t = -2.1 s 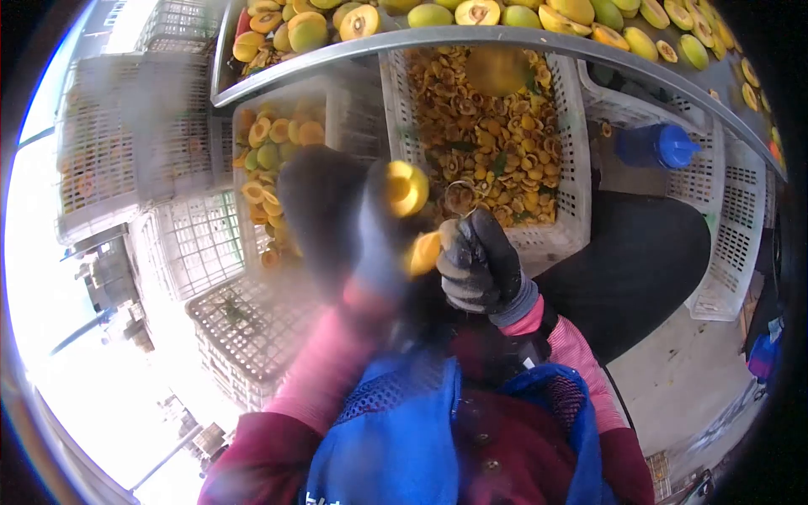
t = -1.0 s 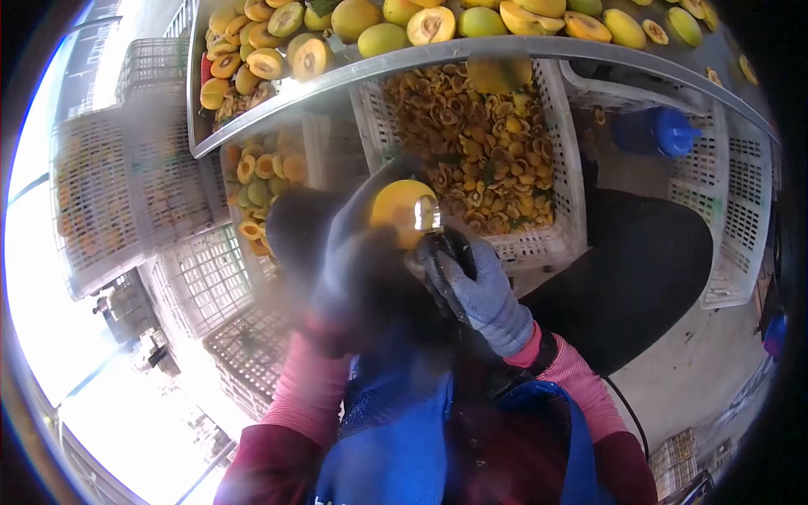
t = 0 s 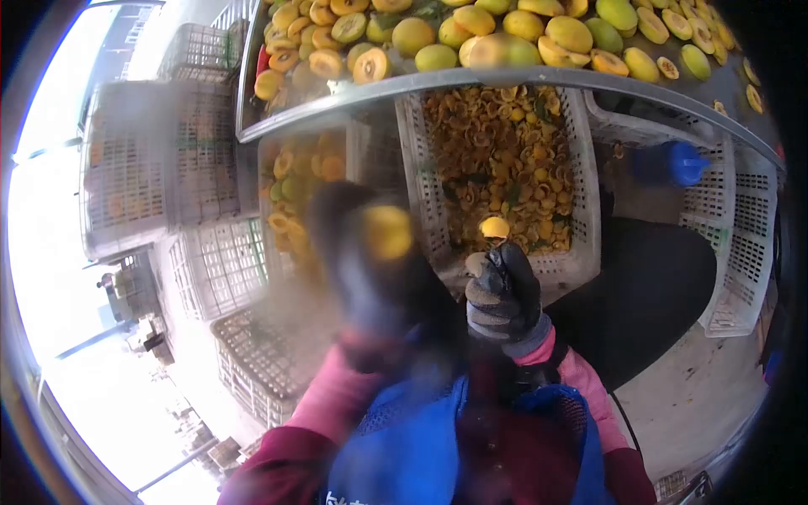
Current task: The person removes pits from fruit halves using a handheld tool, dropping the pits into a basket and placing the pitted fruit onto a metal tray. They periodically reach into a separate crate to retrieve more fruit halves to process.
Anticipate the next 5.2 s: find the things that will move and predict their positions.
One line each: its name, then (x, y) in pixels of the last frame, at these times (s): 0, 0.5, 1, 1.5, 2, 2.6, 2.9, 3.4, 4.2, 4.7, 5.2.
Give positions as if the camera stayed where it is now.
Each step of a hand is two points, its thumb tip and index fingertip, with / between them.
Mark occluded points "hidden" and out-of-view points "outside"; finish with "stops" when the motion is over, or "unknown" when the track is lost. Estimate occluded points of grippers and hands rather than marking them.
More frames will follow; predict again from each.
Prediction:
metal loop pitting tool: (495, 244) (481, 208) (461, 205) (468, 234) (472, 239) (481, 251) (479, 224) (484, 203) (469, 233) (470, 254) (445, 261)
yellow-orange fruit half: hidden hidden (448, 188) (470, 214) (471, 223) (469, 234) hidden hidden hidden hidden hidden
yellow-orange fruit half: (326, 63) (326, 63) (326, 63) (326, 63) (326, 63) (326, 63) (326, 63) (341, 62) (466, 215) (466, 234) (448, 239)
left hand: (358, 233)/(356, 214) (330, 67)/(309, 48) (434, 163)/(439, 151) (464, 212)/(460, 181) (461, 216)/(456, 187) (437, 211)/(465, 211) (275, 204)/(269, 197) (348, 74)/(334, 50) (443, 195)/(461, 197) (465, 215)/(469, 215) (437, 221)/(453, 225)
right hand: (508, 245)/(497, 282) (483, 221)/(466, 248) (461, 237)/(461, 204) (466, 262)/(477, 232) (469, 272)/(478, 242) (491, 254)/(485, 295) (484, 233)/(470, 263) (482, 224)/(470, 241) (476, 258)/(481, 240) (477, 273)/(461, 287) (460, 258)/(454, 295)

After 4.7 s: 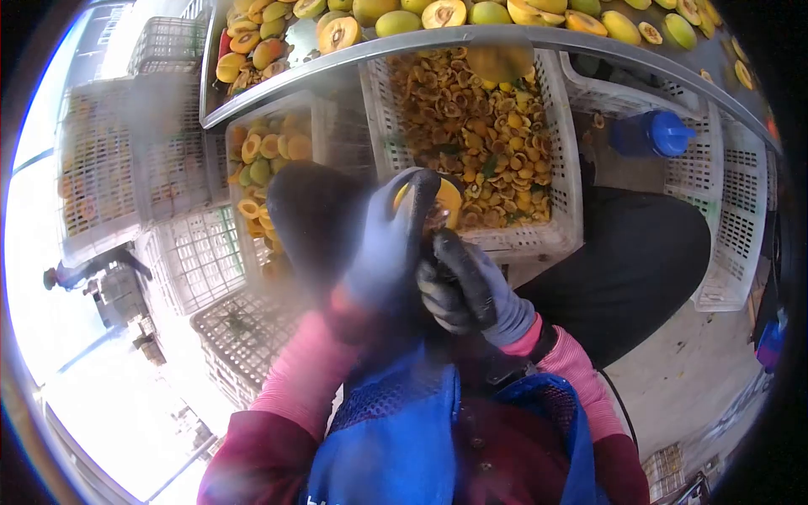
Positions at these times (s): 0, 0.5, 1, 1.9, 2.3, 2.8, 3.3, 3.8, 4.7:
metal loop pitting tool: (437, 225) (409, 233) (434, 190) (431, 190) (451, 198) (449, 221) (444, 229) (439, 218) (442, 172)
yellow-orange fruit half: (432, 203) (408, 210) hidden hidden hidden hidden hidden hidden hidden
yellow-orange fruit half: (338, 34) (338, 34) (338, 34) (429, 163) (451, 176) (450, 200) (443, 202) (306, 206) hidden
orange fruit half: (268, 53) (268, 53) (268, 53) (268, 53) (268, 53) (268, 53) (268, 53) (268, 53) (333, 75)
left hand: (428, 183)/(435, 183) (398, 190)/(417, 194) (254, 116)/(245, 115) (429, 153)/(415, 139) (438, 162)/(441, 135) (450, 184)/(455, 160) (445, 183)/(463, 175) (301, 194)/(293, 177) (324, 91)/(320, 59)
right hand: (446, 245)/(428, 261) (425, 229)/(419, 270) (445, 198)/(424, 223) (437, 226)/(440, 191) (446, 242)/(450, 212) (442, 247)/(438, 237) (458, 223)/(457, 262) (452, 219)/(440, 259) (437, 215)/(429, 199)

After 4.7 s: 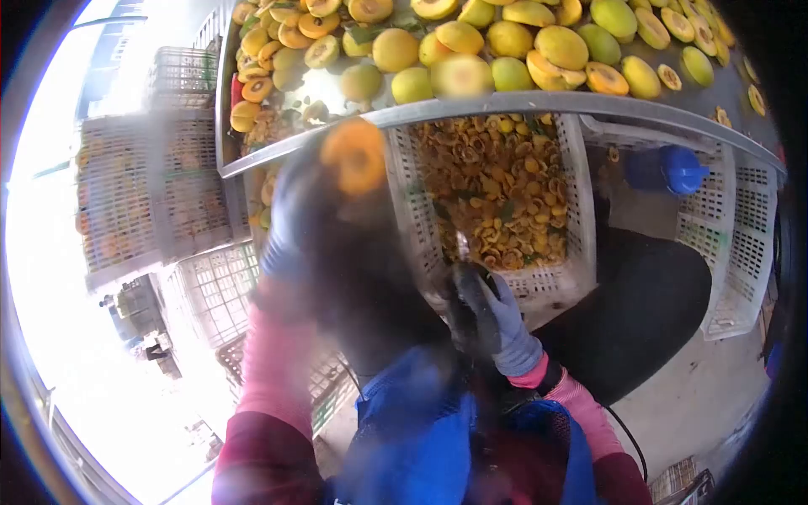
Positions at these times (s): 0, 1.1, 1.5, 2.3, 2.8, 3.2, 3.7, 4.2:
metal loop pitting tool: (462, 250) (471, 292) (463, 305) (478, 246) (484, 233) (480, 245) (455, 268) (473, 273)
orange fruit half: (353, 155) (469, 267) (460, 263) hidden hidden hidden hidden hidden
yellow-orange fruit half: hidden hidden hidden outside (340, 31) (330, 91) (436, 240) (457, 254)
left hand: (346, 175)/(339, 139) (463, 259)/(466, 236) (439, 243)/(457, 241) (286, 2)/outside (343, 34)/(336, 12) (338, 101)/(314, 68) (436, 242)/(427, 199) (449, 254)/(443, 220)
right hand: (457, 293)/(450, 276) (479, 302)/(458, 330) (482, 294)/(476, 333) (476, 266)/(463, 281) (472, 266)/(464, 274) (481, 260)/(464, 278) (451, 297)/(442, 274) (474, 306)/(483, 274)

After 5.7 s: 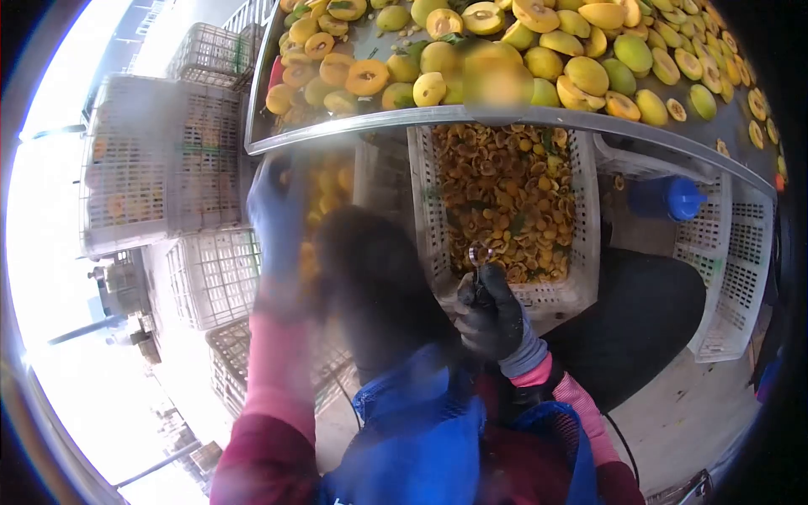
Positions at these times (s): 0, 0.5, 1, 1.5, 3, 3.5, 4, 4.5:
metal loop pitting tool: (478, 261) (502, 235) (541, 232) (487, 271) (484, 296) (489, 295) (491, 290) (487, 298)
green-yellow fruit half: (341, 102) (362, 104) (498, 262) (491, 261) (478, 273) (482, 276) (493, 278) (495, 282)
left hand: (307, 162)/(289, 151) (381, 120)/(368, 95) (491, 267)/(480, 222) (489, 260)/(478, 227) (491, 266)/(492, 246) (492, 272)/(494, 251) (483, 262)/(486, 246) (492, 271)/(499, 257)
right hand: (491, 270)/(473, 299) (501, 253)/(484, 275) (531, 259)/(508, 249) (487, 302)/(506, 273) (494, 304)/(473, 311) (494, 314)/(480, 324) (483, 312)/(493, 286) (486, 310)/(474, 322)

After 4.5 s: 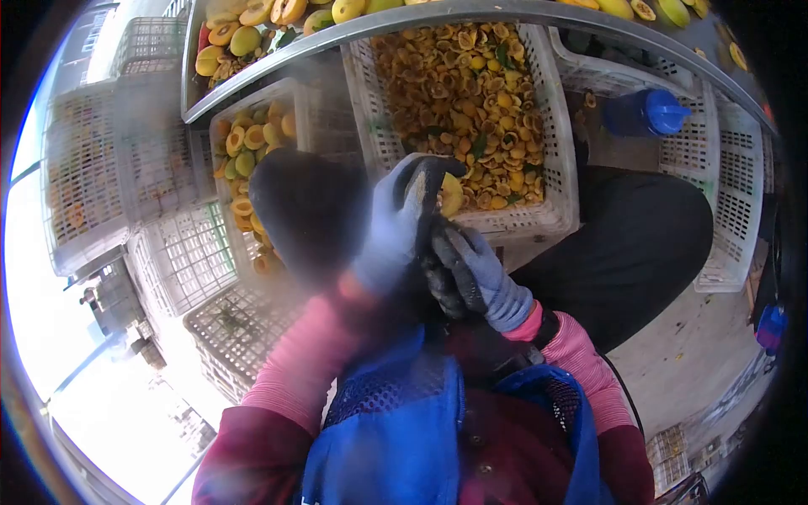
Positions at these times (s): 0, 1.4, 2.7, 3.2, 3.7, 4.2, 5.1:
metal loop pitting tool: (438, 217) (445, 148) (430, 183) (434, 196) (434, 201) (434, 198) (425, 197)
orange fruit half: (288, 8) outside (427, 158) (436, 174) (435, 180) (440, 181) hidden
left hand: (438, 182)/(446, 166) (312, 5)/outside (405, 147)/(406, 128) (424, 161)/(426, 145) (422, 168)/(425, 156) (427, 172)/(432, 150) (211, 184)/(197, 179)
right hand: (439, 231)/(428, 248) (459, 159)/(438, 196) (434, 218)/(442, 188) (437, 218)/(429, 206) (435, 221)/(430, 220) (444, 212)/(425, 245) (441, 204)/(420, 242)

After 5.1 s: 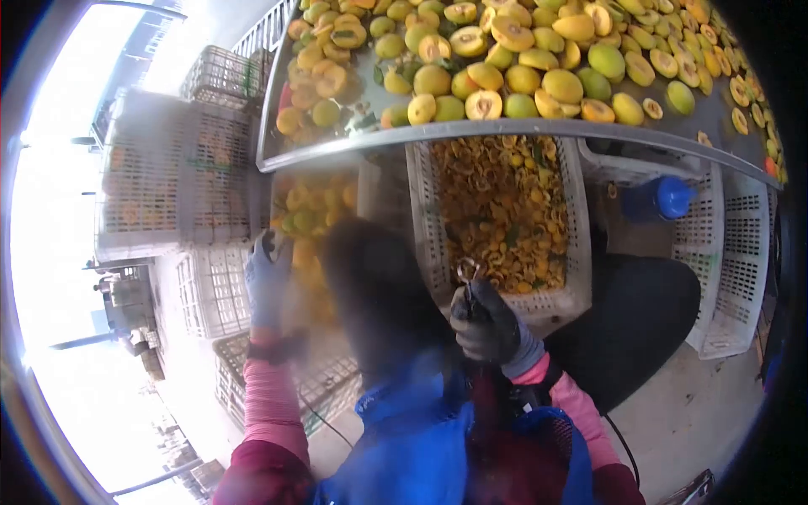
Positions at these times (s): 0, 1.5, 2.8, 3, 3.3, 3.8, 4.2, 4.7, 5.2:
metal loop pitting tool: (468, 278) (484, 240) (486, 257) (484, 264) (485, 273) (491, 292) (477, 304) (496, 276) (479, 258)
large yellow fruit half: hidden hidden (479, 232) (474, 246) (476, 258) (491, 270) (476, 275) (356, 265) hidden
left hand: (290, 235)/(275, 227) (391, 46)/(379, 35) (472, 220)/(475, 207) (463, 233)/(465, 214) (465, 249)/(462, 226) (490, 260)/(494, 244) (478, 266)/(480, 247) (344, 259)/(337, 246) (379, 121)/(353, 119)
right hand: (479, 285)/(461, 312) (484, 255)/(472, 265) (484, 286)/(488, 258) (481, 291)/(488, 268) (481, 300)/(490, 275) (495, 300)/(480, 328) (488, 298)/(485, 324) (500, 282)/(481, 308) (487, 266)/(469, 291)

